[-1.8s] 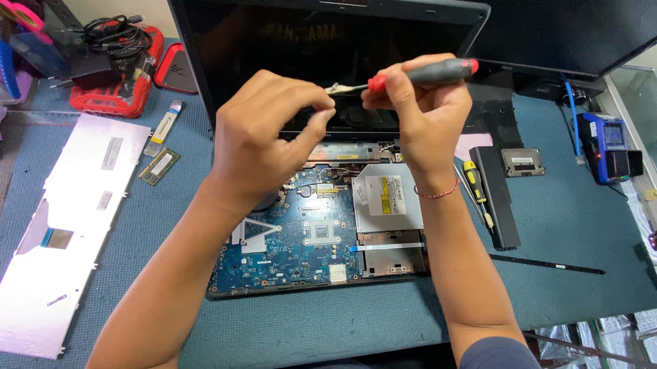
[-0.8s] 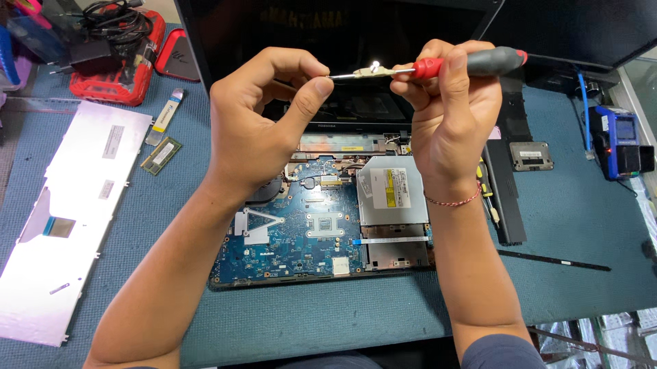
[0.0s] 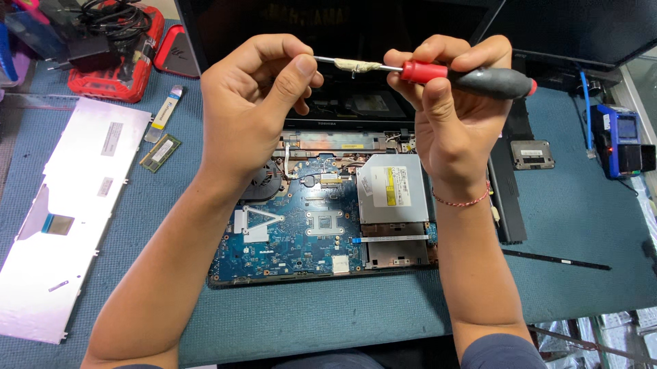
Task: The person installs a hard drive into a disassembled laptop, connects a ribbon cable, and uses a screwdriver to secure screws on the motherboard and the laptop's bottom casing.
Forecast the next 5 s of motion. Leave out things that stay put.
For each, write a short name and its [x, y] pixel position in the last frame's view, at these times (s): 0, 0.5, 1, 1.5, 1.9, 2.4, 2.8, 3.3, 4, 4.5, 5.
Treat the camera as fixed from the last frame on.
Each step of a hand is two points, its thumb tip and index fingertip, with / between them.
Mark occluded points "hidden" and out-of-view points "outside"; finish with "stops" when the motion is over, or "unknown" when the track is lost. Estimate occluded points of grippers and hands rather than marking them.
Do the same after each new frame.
red and black screwdriver: [426, 73] [449, 76] [420, 156] [396, 177] [390, 179] [398, 176] [413, 172] [443, 159] [397, 176] [391, 180] [388, 181]
left hand: [309, 62]/[314, 57] [361, 152]/[362, 112] [331, 182]/[325, 162] [332, 186]/[328, 168] [335, 179]/[330, 165] [343, 197]/[339, 188] [361, 200]/[358, 197] [374, 188]/[373, 183] [331, 190]/[350, 180] [335, 181]/[346, 178] [350, 177]/[354, 173]
right hand: [438, 79]/[458, 66] [469, 82]/[464, 56] [420, 158]/[416, 131] [387, 183]/[389, 159] [382, 185]/[385, 161] [390, 182]/[393, 158] [408, 180]/[412, 151] [450, 161]/[450, 142] [386, 183]/[402, 162] [382, 186]/[394, 165] [375, 190]/[386, 170]

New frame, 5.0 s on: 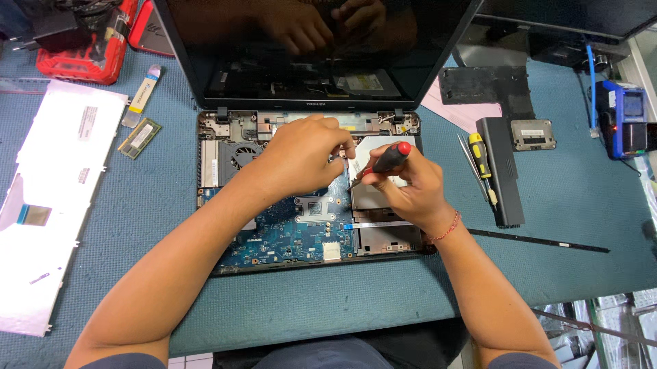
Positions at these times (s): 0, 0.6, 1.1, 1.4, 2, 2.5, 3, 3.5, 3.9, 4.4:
red and black screwdriver: [379, 166] [375, 165] [369, 172] [377, 165] [376, 169] [403, 146] [424, 134] [419, 138] [420, 137] [414, 144]
left hand: [339, 162]/[344, 158] [386, 162]/[400, 155] [378, 160]/[407, 160] [398, 176]/[404, 144] [389, 183]/[403, 136] [334, 142]/[368, 131] [370, 147]/[370, 142] [373, 142]/[374, 139] [369, 141]/[373, 131] [371, 136]/[369, 138]
right hand: [365, 175]/[377, 155] [360, 179]/[364, 155] [358, 176]/[363, 166] [359, 176]/[371, 173] [357, 180]/[386, 180] [390, 150]/[393, 136] [427, 130]/[428, 124] [420, 132]/[423, 128] [422, 132]/[427, 130] [413, 142]/[424, 141]

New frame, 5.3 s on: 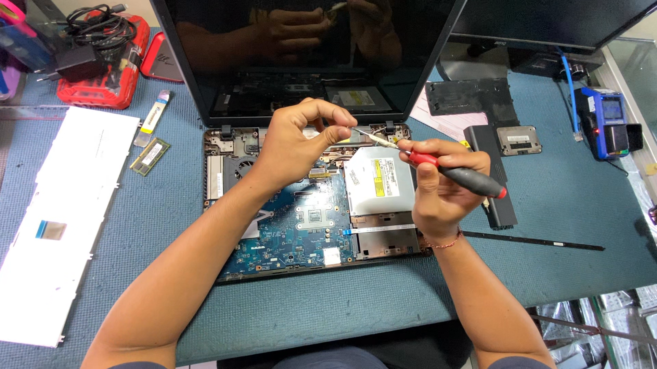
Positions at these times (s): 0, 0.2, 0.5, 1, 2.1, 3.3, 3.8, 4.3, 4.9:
red and black screwdriver: [427, 161] [424, 160] [415, 154] [398, 153] [373, 176] [369, 189] [373, 184] [375, 186] [412, 140]
left hand: [354, 130]/[349, 123] [356, 134]/[351, 127] [355, 132]/[352, 124] [337, 152]/[353, 121] [389, 195]/[387, 161] [399, 209]/[404, 172] [388, 192]/[403, 156] [389, 193]/[404, 148] [360, 160]/[365, 151]
right hand: [424, 162]/[441, 162] [424, 159]/[441, 159] [424, 153]/[433, 153] [400, 149]/[403, 136] [352, 200]/[364, 183] [353, 202]/[365, 190] [348, 210]/[358, 193] [347, 206]/[359, 189] [419, 141]/[427, 113]

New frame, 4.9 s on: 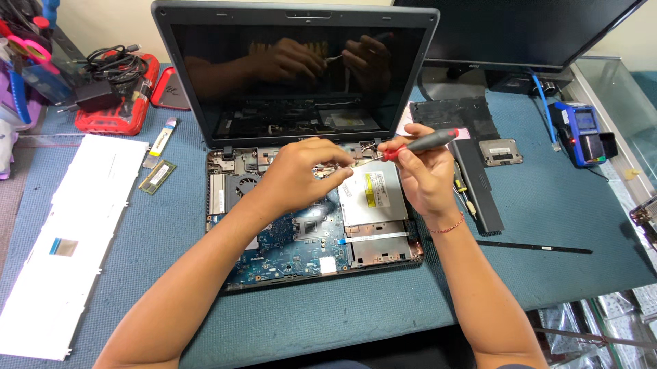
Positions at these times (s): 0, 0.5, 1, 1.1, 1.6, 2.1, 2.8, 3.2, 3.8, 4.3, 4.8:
red and black screwdriver: [396, 153] [387, 155] [399, 164] [397, 165] [395, 167] [387, 169] [398, 165] [393, 154] [340, 176] [227, 192] [237, 187]
left hand: [349, 172]/[353, 163] [345, 155]/[346, 153] [329, 136]/[332, 134] [330, 137]/[333, 135] [331, 138]/[334, 135] [336, 141]/[341, 136] [340, 143]/[337, 136] [340, 160]/[335, 130] [220, 177]/[203, 151] [208, 224]/[220, 215] [211, 219]/[212, 204]
right hand: [402, 153]/[408, 128] [389, 157]/[397, 146] [401, 169]/[418, 164] [399, 169]/[415, 164] [400, 173]/[416, 166] [389, 177]/[407, 173] [400, 166]/[420, 164] [407, 154]/[406, 157] [343, 172]/[342, 158] [221, 202]/[228, 171] [235, 191]/[247, 168]

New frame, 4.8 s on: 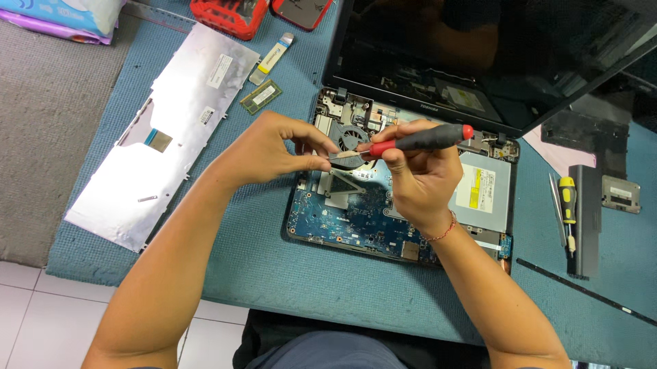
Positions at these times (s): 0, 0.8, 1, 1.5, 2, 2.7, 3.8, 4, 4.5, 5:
red and black screwdriver: [388, 148] [406, 163] [420, 194] [449, 201] [446, 201] [457, 188] [462, 180] [462, 180] [461, 181] [467, 180]
left hand: [330, 169]/[336, 153] [329, 183]/[343, 136] [331, 147]/[335, 122] [311, 113]/[315, 109] [311, 115]/[315, 107] [334, 164]/[340, 117] [332, 185]/[346, 126] [333, 181]/[346, 130] [336, 170]/[345, 129] [335, 167]/[344, 128]
right hand: [389, 152]/[404, 129] [407, 168]/[419, 140] [423, 201]/[431, 173] [456, 209]/[458, 182] [451, 209]/[453, 183] [468, 186]/[473, 169] [478, 179]/[482, 161] [476, 179]/[480, 161] [476, 179]/[480, 161] [481, 178]/[484, 160]

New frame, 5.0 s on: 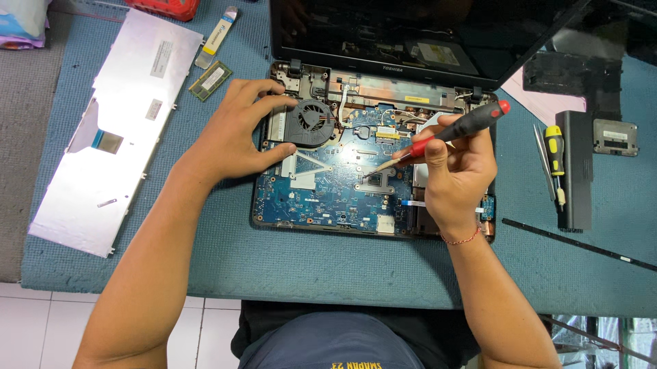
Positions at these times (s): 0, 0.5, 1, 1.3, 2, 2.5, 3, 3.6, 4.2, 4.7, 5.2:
red and black screwdriver: [429, 145] [471, 122] [552, 113] [630, 118] [552, 166] [566, 182] [567, 185] [584, 187] [585, 187] [568, 183] [561, 188]
left hand: [293, 149]/[295, 106] [291, 140]/[295, 102] [344, 143]/[347, 122] [442, 187]/[460, 162] [472, 229]/[474, 198] [496, 259]/[496, 205] [497, 262]/[495, 201] [502, 217]/[500, 209] [501, 229]/[499, 207] [495, 251]/[494, 204] [494, 247]/[494, 203]
right hand: [441, 141]/[446, 120] [489, 119]/[494, 101] [577, 107]/[572, 93] outside [535, 177]/[544, 162] [548, 193]/[559, 182] [550, 199]/[559, 185] [573, 199]/[586, 178] [575, 200]/[587, 179] [547, 197]/[564, 181] [543, 201]/[555, 187]

